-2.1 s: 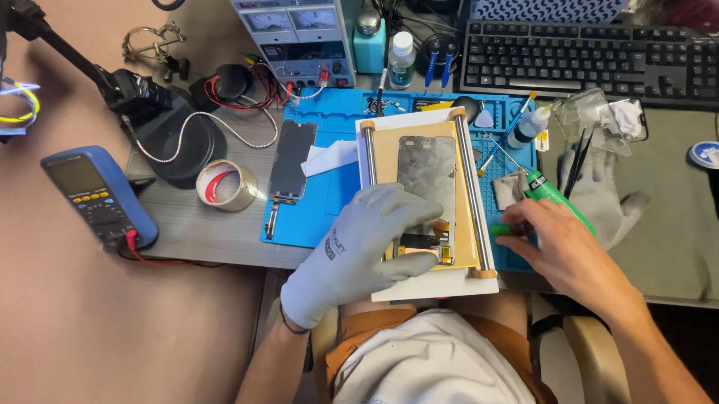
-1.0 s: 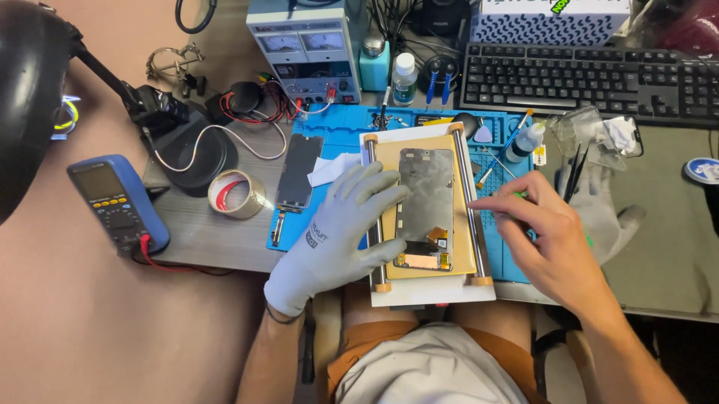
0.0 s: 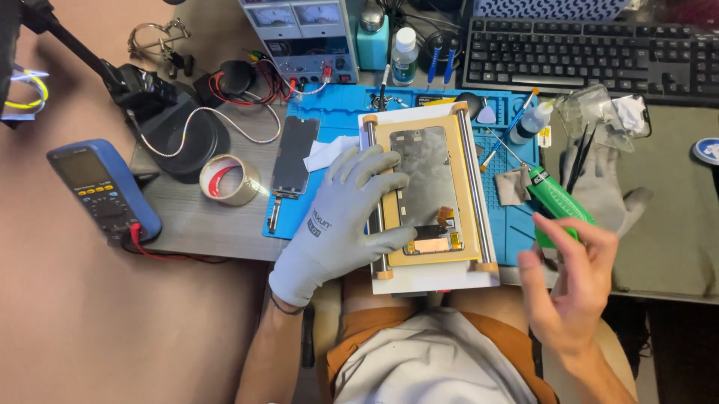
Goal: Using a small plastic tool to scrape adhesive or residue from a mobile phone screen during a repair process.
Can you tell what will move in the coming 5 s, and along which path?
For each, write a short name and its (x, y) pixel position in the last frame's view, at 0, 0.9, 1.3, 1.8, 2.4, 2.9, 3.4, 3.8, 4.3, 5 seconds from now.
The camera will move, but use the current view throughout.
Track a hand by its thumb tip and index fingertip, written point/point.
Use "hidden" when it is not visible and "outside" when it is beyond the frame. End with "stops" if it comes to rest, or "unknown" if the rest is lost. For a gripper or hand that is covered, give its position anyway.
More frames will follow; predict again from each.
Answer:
green razor blade scraper: (550, 238) (551, 233) (544, 242) (522, 266) (507, 200) (472, 196) (458, 203) stops
left hand: (412, 229)/(404, 184) (416, 227)/(405, 184) (413, 228)/(404, 183) (414, 232)/(407, 182) (444, 241)/(432, 196) (449, 213)/(447, 211) (449, 220)/(457, 214) (446, 225)/(454, 218) stops
right hand: (528, 250)/(540, 218) (543, 234)/(556, 216) (508, 273)/(509, 239) (466, 297)/(497, 252) (497, 211)/(514, 190) (476, 196)/(484, 186) (465, 203)/(472, 200) (464, 201)/(461, 198) stops

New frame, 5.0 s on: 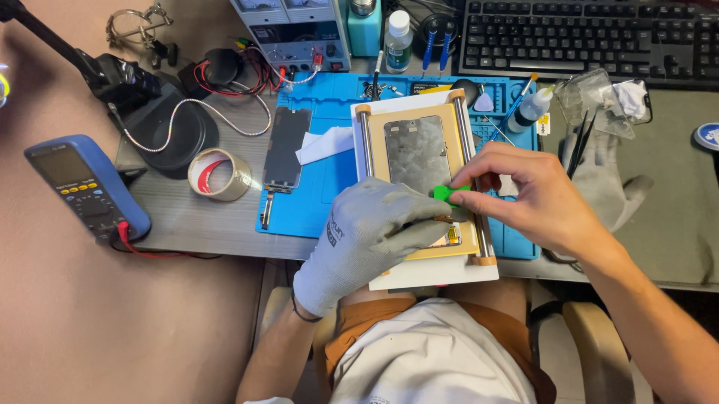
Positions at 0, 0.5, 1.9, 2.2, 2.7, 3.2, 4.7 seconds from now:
left hand: (444, 222)/(449, 215) (449, 221)/(450, 215) (445, 219)/(455, 215) (447, 221)/(455, 216) (445, 217)/(445, 222) (444, 227)/(449, 218) (359, 246)/(397, 171)
right hand: (454, 197)/(452, 192) (456, 198)/(454, 193) (495, 161)/(463, 185) (506, 152)/(459, 186) (494, 169)/(446, 186) (484, 168)/(445, 183) (501, 152)/(462, 187)

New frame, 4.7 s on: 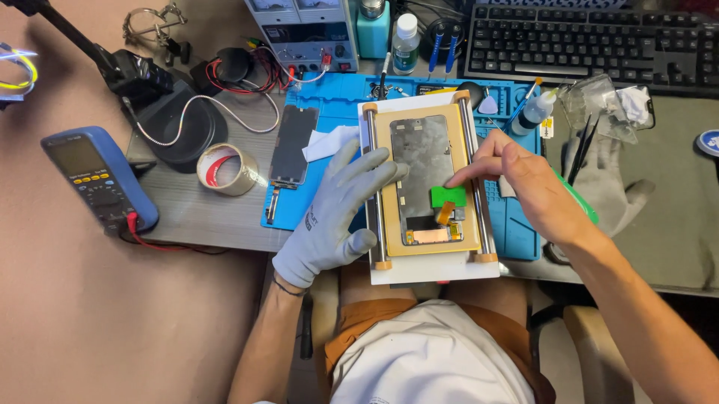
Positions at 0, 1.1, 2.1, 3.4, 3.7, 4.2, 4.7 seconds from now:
green razor blade scraper: (448, 200) (452, 200) (451, 200) (459, 203) (462, 204) (466, 206) (469, 208)
left hand: (367, 240)/(405, 170) (378, 231)/(408, 184) stops
right hand: (507, 153)/(467, 188) (522, 148)/(457, 183) (522, 156)/(458, 184) (535, 156)/(470, 191) (539, 153)/(473, 190) (542, 153)/(480, 194) (551, 161)/(487, 198)

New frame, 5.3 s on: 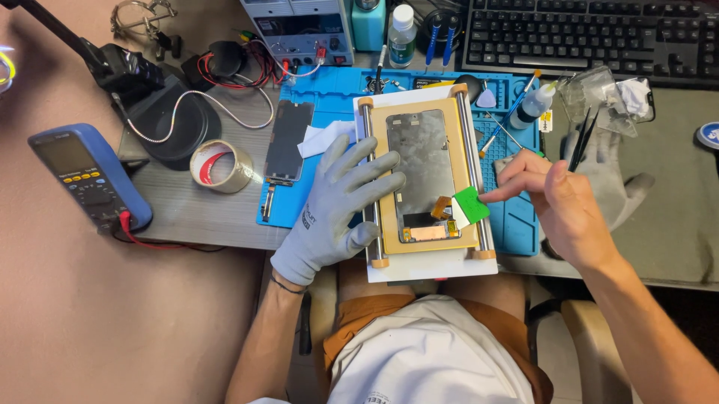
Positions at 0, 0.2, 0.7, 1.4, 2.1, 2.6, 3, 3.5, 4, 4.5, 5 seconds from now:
green razor blade scraper: (469, 206) (469, 207) (466, 203) (458, 199) (452, 201) stops
squeeze bottle with yellow nozzle: (531, 105) (531, 105) (531, 105) (531, 105) (531, 105) (533, 105) (526, 141) (513, 189) (521, 180) (557, 93) (530, 104)
left hand: (376, 230)/(405, 181) (375, 229)/(405, 180) (377, 229)/(404, 182) (378, 229)/(404, 180) (376, 230)/(404, 180) (373, 230)/(404, 180) (374, 232)/(404, 184) (422, 211)/(446, 177) (435, 197)/(451, 184) stops
right hand: (559, 163)/(489, 199) (562, 165)/(489, 197) (554, 161)/(484, 192) (540, 158)/(472, 185) (558, 149)/(480, 171) (524, 124)/(550, 89) (518, 146)/(534, 125) (508, 175)/(510, 177) (525, 171)/(528, 166) (543, 112)/(562, 89) (600, 93)/(620, 93)

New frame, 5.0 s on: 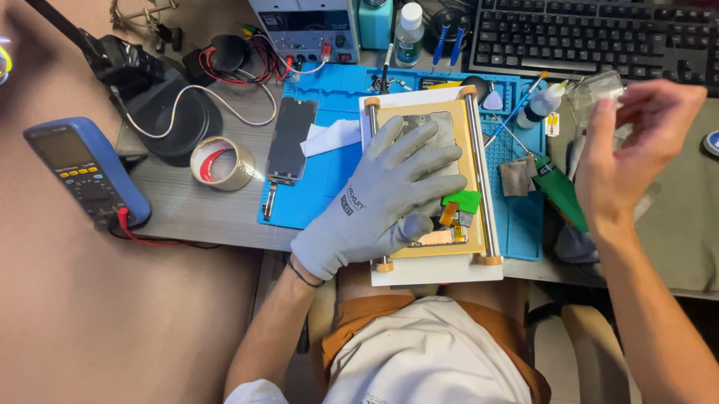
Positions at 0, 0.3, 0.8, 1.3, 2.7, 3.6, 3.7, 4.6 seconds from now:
left hand: (438, 202)/(460, 189) (441, 202)/(459, 188) (382, 233)/(422, 192) (378, 238)/(415, 200) (404, 238)/(415, 203) (403, 262)/(411, 203) (400, 262)/(412, 203) (397, 260)/(411, 205)
right hand: (611, 98)/(632, 98) (480, 208)/(476, 186) (479, 208)/(476, 195) (485, 214)/(484, 205) (471, 210)/(474, 199) (472, 209)/(474, 206) (474, 210)/(475, 208) (475, 220)/(478, 209)

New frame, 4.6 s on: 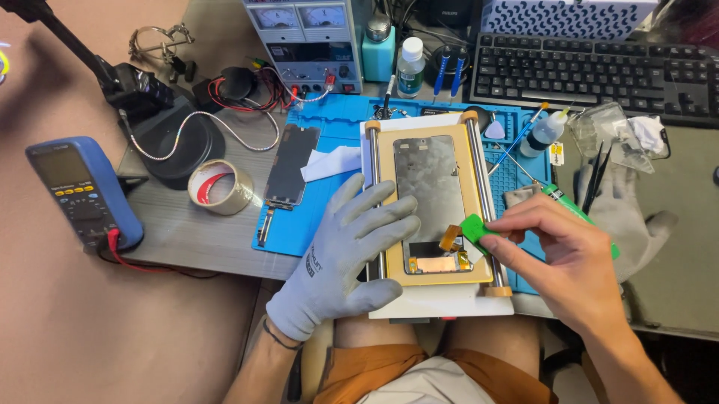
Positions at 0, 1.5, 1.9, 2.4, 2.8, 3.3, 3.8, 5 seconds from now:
green razor blade scraper: (474, 232) (462, 228) (460, 229) (459, 230) (461, 226) (468, 226) (461, 228) (449, 226)
right hand: (486, 242)/(489, 230) (475, 234)/(474, 221) (480, 228)/(472, 220) (477, 229)/(469, 221) (475, 233)/(471, 221) (483, 227)/(479, 204) (478, 231)/(464, 203) (475, 240)/(426, 216)

